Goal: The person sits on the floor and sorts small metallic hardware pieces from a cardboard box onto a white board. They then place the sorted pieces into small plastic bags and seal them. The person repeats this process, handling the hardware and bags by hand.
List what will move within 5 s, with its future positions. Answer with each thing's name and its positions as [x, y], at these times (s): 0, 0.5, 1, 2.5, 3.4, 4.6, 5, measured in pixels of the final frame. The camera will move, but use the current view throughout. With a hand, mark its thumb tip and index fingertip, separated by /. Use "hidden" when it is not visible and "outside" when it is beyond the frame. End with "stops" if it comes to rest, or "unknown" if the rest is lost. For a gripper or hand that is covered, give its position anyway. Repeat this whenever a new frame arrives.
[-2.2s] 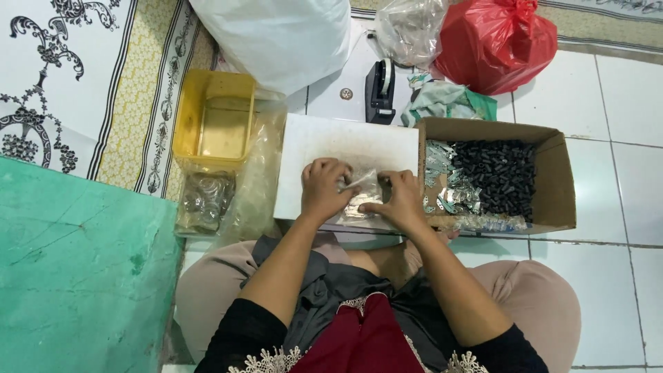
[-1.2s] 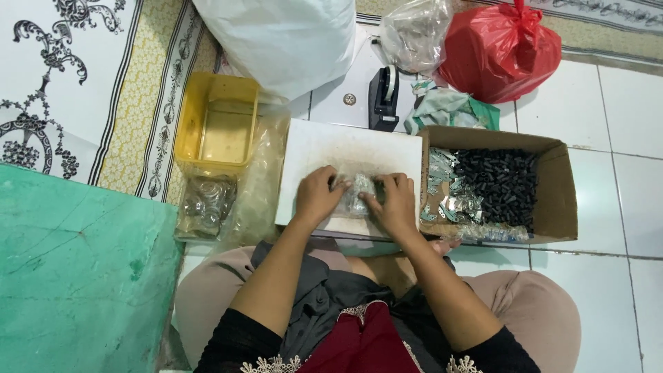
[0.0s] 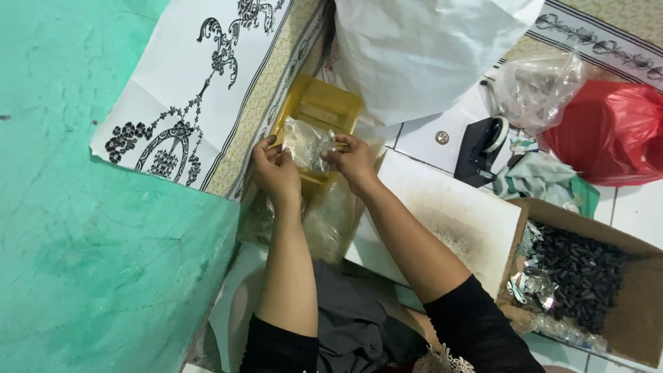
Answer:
left hand: [286, 151]/[272, 139] [287, 149]/[274, 133] [365, 171]/[369, 154] [497, 273]/[494, 272] [500, 274]/[496, 273] [485, 274]/[486, 259] [497, 281]/[500, 267]
right hand: [323, 154]/[331, 139] [342, 154]/[338, 130] [531, 268]/[535, 256] [545, 282]/[543, 275] [510, 274]/[515, 271] [527, 277]/[526, 270] [520, 275]/[519, 269]

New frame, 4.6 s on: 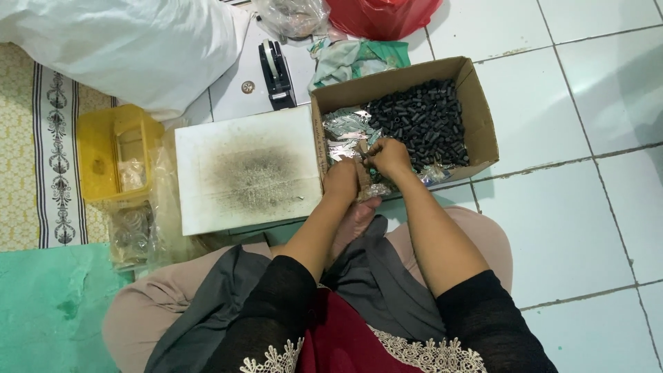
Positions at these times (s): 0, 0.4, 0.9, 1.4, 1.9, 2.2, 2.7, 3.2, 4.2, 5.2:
bunch of flat silver metal pieces: hidden hidden [361, 154] [329, 169] [267, 182] [250, 175] [242, 170] [252, 174] stops
left hand: [347, 179]/[344, 165] [348, 178]/[349, 166] [347, 162]/[347, 137] [324, 166]/[313, 146] [260, 184]/[243, 168] [245, 178]/[232, 159] [275, 175]/[276, 166] [346, 173]/[346, 176] [344, 167]/[343, 164] [340, 156]/[343, 135]
right hand: [372, 159]/[370, 154] [372, 161]/[369, 156] [368, 143]/[372, 137] [335, 174]/[336, 164] [277, 180]/[279, 160] [260, 174]/[260, 160] [338, 144]/[331, 134] [350, 174]/[352, 171] [352, 173]/[351, 171] [351, 164]/[349, 153]

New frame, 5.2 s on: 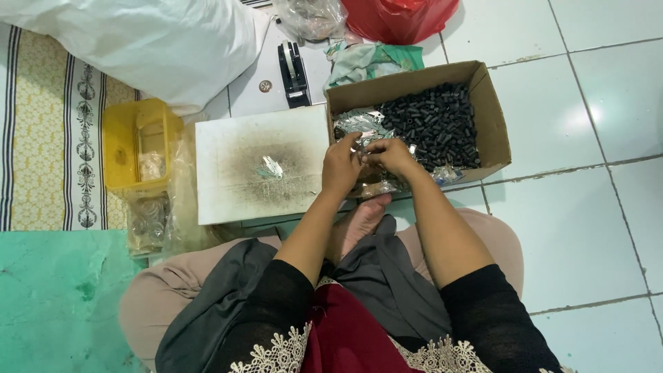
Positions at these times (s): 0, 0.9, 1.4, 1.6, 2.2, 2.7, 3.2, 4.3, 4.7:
bunch of flat silver metal pieces: [362, 151] [360, 147] [360, 145] [355, 139] [350, 140] [343, 137] [353, 146] [278, 167] hidden
left hand: [355, 155]/[359, 134] [355, 150]/[348, 125] [356, 143]/[348, 124] [359, 143]/[352, 129] [346, 135]/[341, 131] [339, 133]/[336, 131] [350, 136]/[342, 131] [279, 173]/[269, 161] [270, 170]/[263, 158]
right hand: [364, 163]/[363, 153] [361, 149]/[361, 144] [360, 146]/[363, 142] [355, 149]/[358, 144] [348, 159]/[350, 142] [356, 147]/[363, 135] [360, 155]/[364, 147] [291, 172]/[290, 164] [339, 152]/[335, 142]

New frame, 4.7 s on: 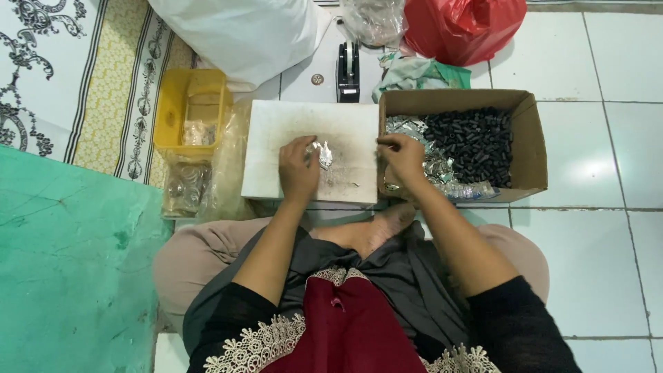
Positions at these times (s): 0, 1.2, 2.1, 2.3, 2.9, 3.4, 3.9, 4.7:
left hand: [318, 151]/[314, 139] [390, 155]/[397, 150] [390, 155]/[396, 151] [390, 155]/[397, 151] [394, 162]/[391, 155] [390, 166]/[386, 161] [389, 166]/[384, 164] [398, 157]/[392, 156]
right hand: [380, 147]/[379, 138] [384, 175]/[384, 166] [382, 167]/[390, 154] [392, 170]/[395, 158] [389, 169]/[391, 170] [389, 170]/[391, 174] [391, 168]/[390, 174] [398, 164]/[397, 157]

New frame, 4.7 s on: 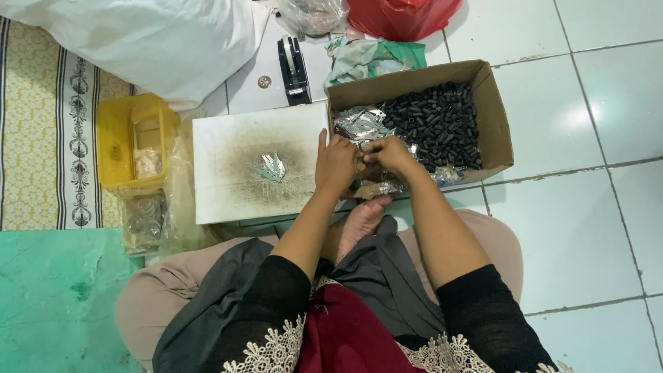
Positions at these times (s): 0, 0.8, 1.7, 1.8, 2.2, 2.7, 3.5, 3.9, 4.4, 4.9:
bunch of flat silver metal pieces: [362, 156] [298, 181] hidden hidden hidden hidden hidden hidden hidden hidden
left hand: [359, 155]/[355, 154] [291, 182]/[286, 179] [354, 172]/[359, 166] [363, 171]/[364, 172] [359, 170]/[355, 172] [360, 167]/[358, 169] [362, 165]/[359, 168] [363, 165]/[360, 167] [362, 164]/[361, 168] [364, 158]/[364, 163]
right hand: [363, 160]/[361, 153] [305, 178]/[304, 164] [373, 166]/[368, 160] [373, 174]/[368, 167] [368, 172]/[367, 168] [367, 170]/[367, 172] [372, 165]/[371, 169] [374, 167]/[375, 172] [374, 164]/[374, 168] [378, 157]/[374, 154]

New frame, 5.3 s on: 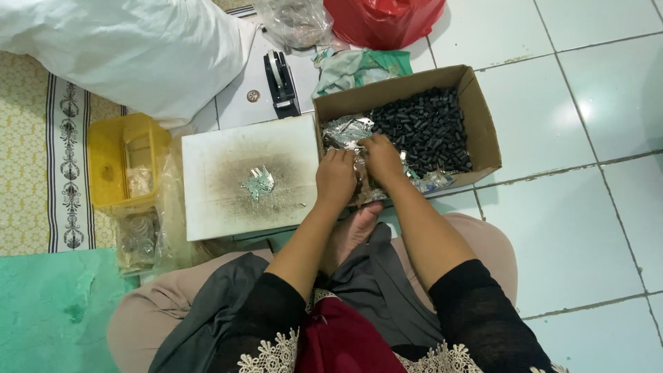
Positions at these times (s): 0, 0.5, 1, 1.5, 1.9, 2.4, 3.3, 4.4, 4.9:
bunch of flat silver metal pieces: [355, 151] [336, 139] [334, 149] [334, 153] [283, 178] hidden hidden hidden hidden
left hand: [351, 161]/[352, 156] [328, 146]/[327, 139] [327, 150]/[324, 132] [329, 162]/[328, 150] [287, 185]/[278, 176] [242, 184]/[229, 170] [349, 171]/[344, 161] [351, 160]/[345, 161] [346, 148]/[347, 146]
right hand: [367, 153]/[361, 144] [357, 159]/[353, 156] [356, 159]/[351, 153] [337, 151]/[342, 139] [287, 179]/[291, 167] [315, 162]/[312, 149] [351, 164]/[344, 144] [353, 157]/[350, 150] [360, 144]/[353, 128]

